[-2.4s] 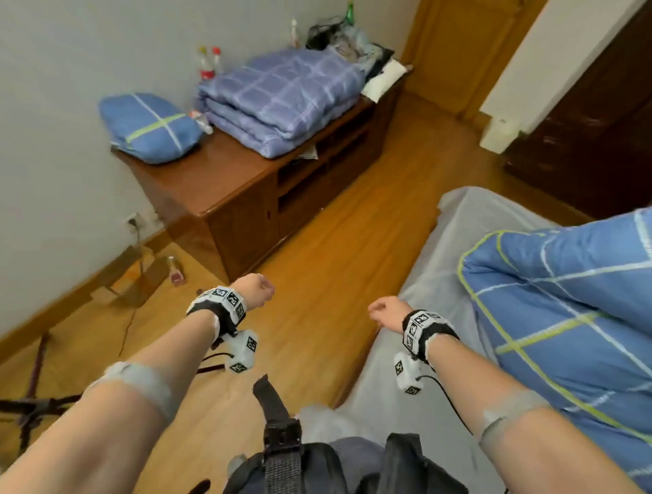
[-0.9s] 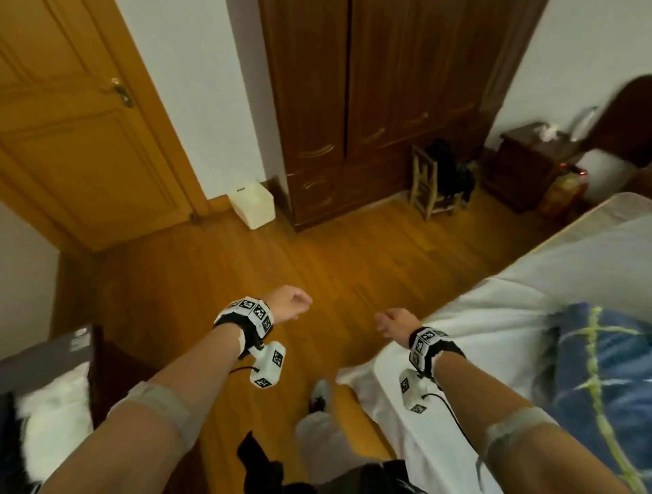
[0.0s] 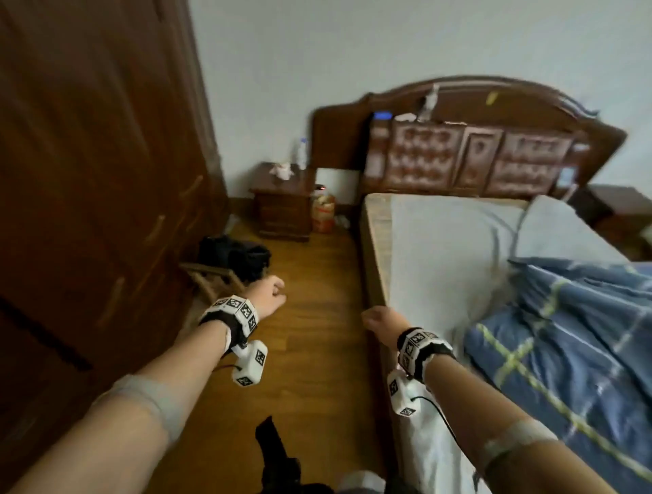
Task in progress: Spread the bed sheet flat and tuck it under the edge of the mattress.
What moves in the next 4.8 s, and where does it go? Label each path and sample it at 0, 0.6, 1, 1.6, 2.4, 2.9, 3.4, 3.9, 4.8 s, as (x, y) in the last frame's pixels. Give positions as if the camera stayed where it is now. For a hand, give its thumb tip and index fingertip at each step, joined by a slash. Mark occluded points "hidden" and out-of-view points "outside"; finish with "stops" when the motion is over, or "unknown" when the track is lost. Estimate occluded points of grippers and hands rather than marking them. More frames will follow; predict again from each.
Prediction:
light grey bed sheet: (469, 250) (469, 250) (469, 250) (469, 250) (442, 258) (457, 222) (443, 205) (429, 212) (472, 262)
left hand: (285, 299)/(283, 287) (345, 199)/(345, 200) (357, 172)/(357, 174) (391, 151)/(394, 154) (390, 197)/(390, 200) (380, 160)/(385, 161) (350, 150)/(349, 153) (334, 161)/(334, 164) (389, 146)/(392, 151)
right hand: (363, 324)/(361, 322) (386, 226)/(386, 229) (396, 195)/(397, 199) (404, 176)/(408, 182) (395, 209)/(395, 212) (390, 170)/(391, 174) (363, 163)/(364, 167) (345, 171)/(346, 174) (390, 160)/(393, 164)

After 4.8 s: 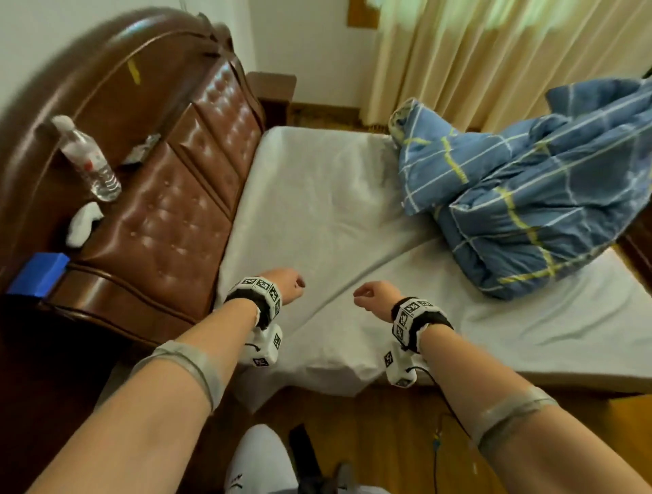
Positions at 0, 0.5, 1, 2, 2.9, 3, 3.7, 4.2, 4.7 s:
light grey bed sheet: (377, 239) (377, 239) (377, 239) (377, 239) (377, 239) (377, 239) (644, 324) (647, 327) (414, 291)
left hand: (301, 290)/(303, 286) (355, 259)/(359, 260) (525, 321)/(524, 324) outside outside outside outside outside outside
right hand: (355, 302)/(354, 299) (424, 305)/(425, 307) (583, 409)/(581, 412) outside outside outside outside outside outside

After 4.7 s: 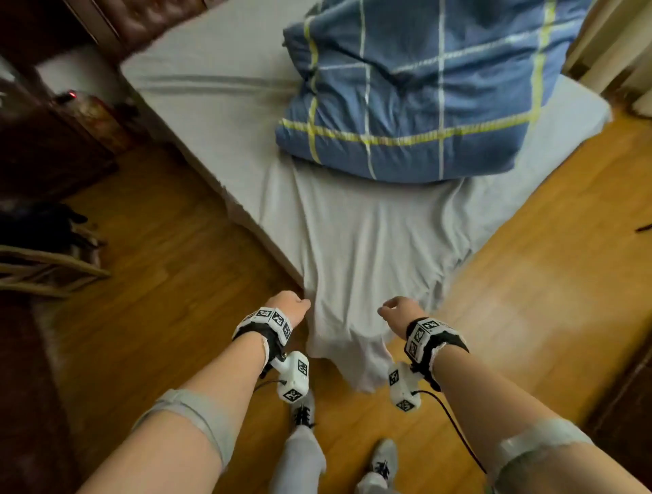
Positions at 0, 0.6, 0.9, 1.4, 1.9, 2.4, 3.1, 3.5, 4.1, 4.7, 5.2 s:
light grey bed sheet: (316, 199) (316, 199) (316, 199) (316, 199) (316, 199) (262, 150) (234, 114) (294, 108) (294, 108) (294, 108) (269, 128)
left hand: (306, 300)/(301, 314) (151, 213)/(158, 227) (100, 185)/(105, 200) (128, 140)/(131, 140) (192, 150)/(202, 140) (206, 165)/(207, 165) (165, 158)/(169, 155) (98, 65)/(99, 71) (67, 27)/(67, 35) (135, 39)/(135, 41) (166, 75)/(158, 76)
right hand: (382, 309)/(385, 313) (278, 231)/(286, 224) (205, 206)/(219, 203) (192, 163)/(213, 156) (214, 159)/(237, 159) (222, 184)/(224, 184) (185, 180)/(201, 182) (142, 97)/(155, 100) (113, 50)/(125, 63) (167, 53)/(182, 69) (191, 88)/(190, 93)

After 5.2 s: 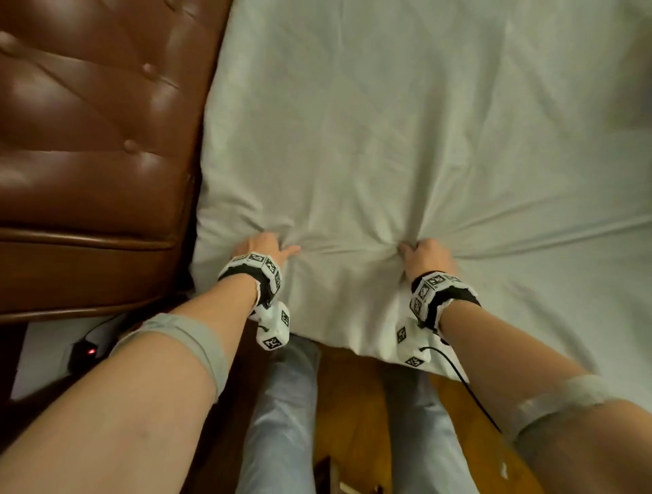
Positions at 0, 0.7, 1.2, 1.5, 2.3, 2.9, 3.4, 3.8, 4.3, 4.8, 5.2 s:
light grey bed sheet: (428, 153) (426, 127) outside stops
left hand: (299, 245)/(271, 251) (248, 223)/(221, 178) (259, 188)/(254, 158) (507, 86)/(458, 41) unknown
right hand: (404, 248)/(411, 262) (287, 214)/(316, 194) (306, 205)/(322, 175) outside unknown

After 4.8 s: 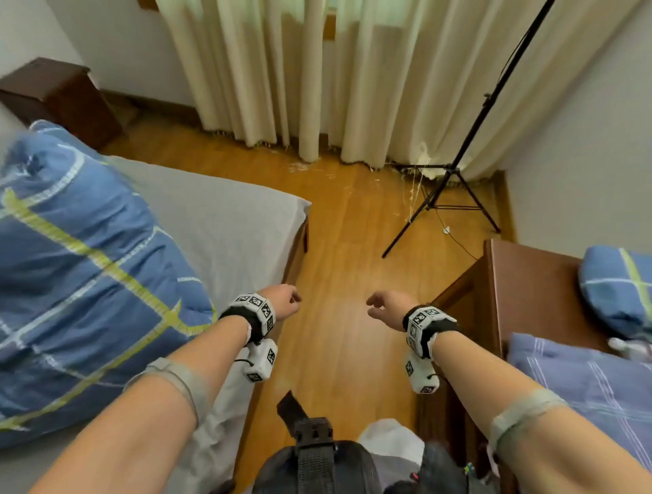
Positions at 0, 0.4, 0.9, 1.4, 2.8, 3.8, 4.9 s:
left hand: (297, 304)/(299, 300) (299, 203)/(296, 206) (281, 158)/(274, 162) (292, 191)/(278, 196) (292, 164)/(290, 170) (169, 64)/(170, 71) outside
right hand: (368, 311)/(370, 305) (356, 192)/(356, 193) (306, 119)/(305, 122) (296, 175)/(291, 175) (297, 146)/(296, 150) (181, 40)/(178, 46) outside

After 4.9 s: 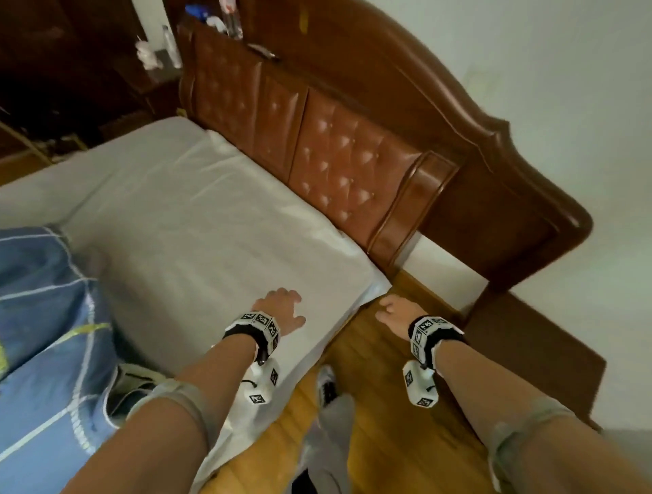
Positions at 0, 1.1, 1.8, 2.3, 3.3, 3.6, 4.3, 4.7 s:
light grey bed sheet: (194, 239) (264, 255) (223, 220) (220, 223) (194, 188) (192, 190) (183, 198) (190, 202)
left hand: (304, 317)/(299, 300) (362, 290)/(359, 291) (297, 244)/(291, 236) (283, 253)/(273, 242) (255, 202)/(239, 187) (255, 212)/(234, 190) stops
right hand: (377, 315)/(379, 306) (394, 282)/(399, 281) (338, 246)/(339, 242) (301, 233)/(302, 218) (264, 186)/(265, 175) (248, 187)/(262, 179) (228, 169)/(229, 156) (235, 166)/(244, 162)

